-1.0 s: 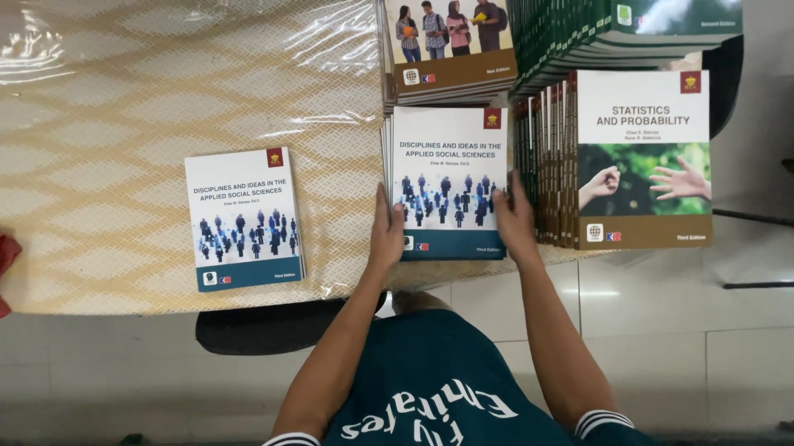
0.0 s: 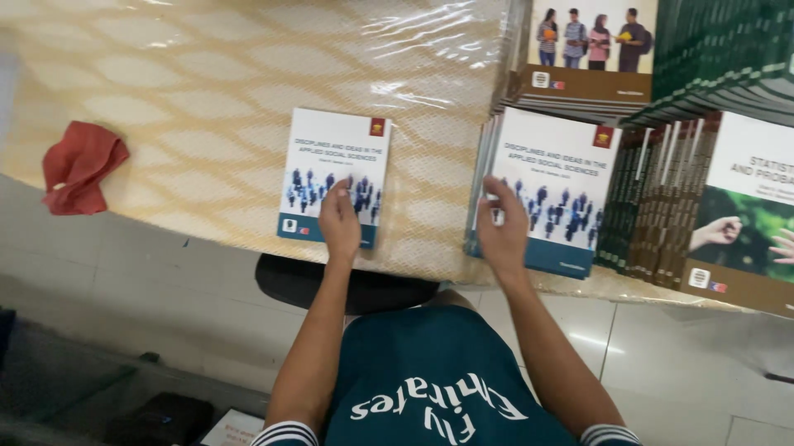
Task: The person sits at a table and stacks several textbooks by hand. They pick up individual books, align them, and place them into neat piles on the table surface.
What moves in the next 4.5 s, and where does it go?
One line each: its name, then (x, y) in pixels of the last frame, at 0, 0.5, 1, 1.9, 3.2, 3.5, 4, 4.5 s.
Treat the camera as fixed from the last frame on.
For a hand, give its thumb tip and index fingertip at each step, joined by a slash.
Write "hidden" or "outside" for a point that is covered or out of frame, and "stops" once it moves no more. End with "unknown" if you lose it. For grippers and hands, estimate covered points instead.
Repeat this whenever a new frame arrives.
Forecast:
small stack of white and teal Applied Social Sciences textbooks: (335, 177) (344, 171) (337, 166) (369, 192) (575, 189) (574, 189) (536, 214) hidden
left hand: (345, 193)/(348, 182) (306, 195)/(299, 183) (308, 184)/(304, 183) (330, 202)/(337, 193) (508, 201)/(492, 173) (482, 203)/(474, 179) (308, 246)/(311, 227) (135, 298)/(138, 279)
right hand: (484, 199)/(490, 177) (382, 205)/(390, 198) (371, 195)/(385, 187) (413, 206)/(423, 195) (615, 209)/(613, 200) (608, 218)/(639, 198) (402, 227)/(407, 207) (212, 263)/(223, 237)

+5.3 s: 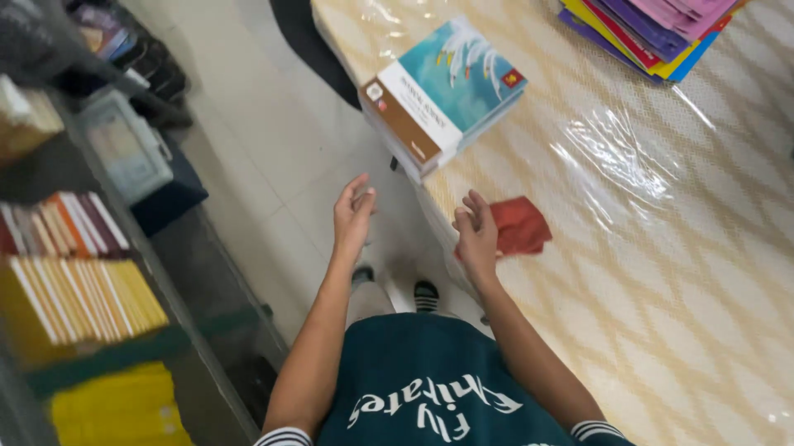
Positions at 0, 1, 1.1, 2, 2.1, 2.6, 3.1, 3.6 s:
stack of Physical Science textbooks: (443, 94) (424, 57) (427, 59) (492, 122) (497, 128) (525, 146) (567, 189) (626, 261)
red cloth: (515, 228) (515, 228) (515, 228) (528, 204) (532, 206) (564, 209) (593, 253) (646, 312)
left hand: (371, 192)/(365, 177) (377, 55)/(399, 72) (383, 58)/(403, 76) (425, 115)/(441, 125) (429, 121)/(445, 130) (447, 137)/(460, 149) (489, 168)/(499, 173) (530, 224)/(537, 225)
right hand: (461, 211)/(471, 193) (464, 147)/(451, 136) (466, 147)/(449, 135) (515, 197)/(496, 186) (518, 201)/(500, 192) (545, 213)/(523, 202) (570, 261)/(552, 247) (617, 315)/(594, 297)

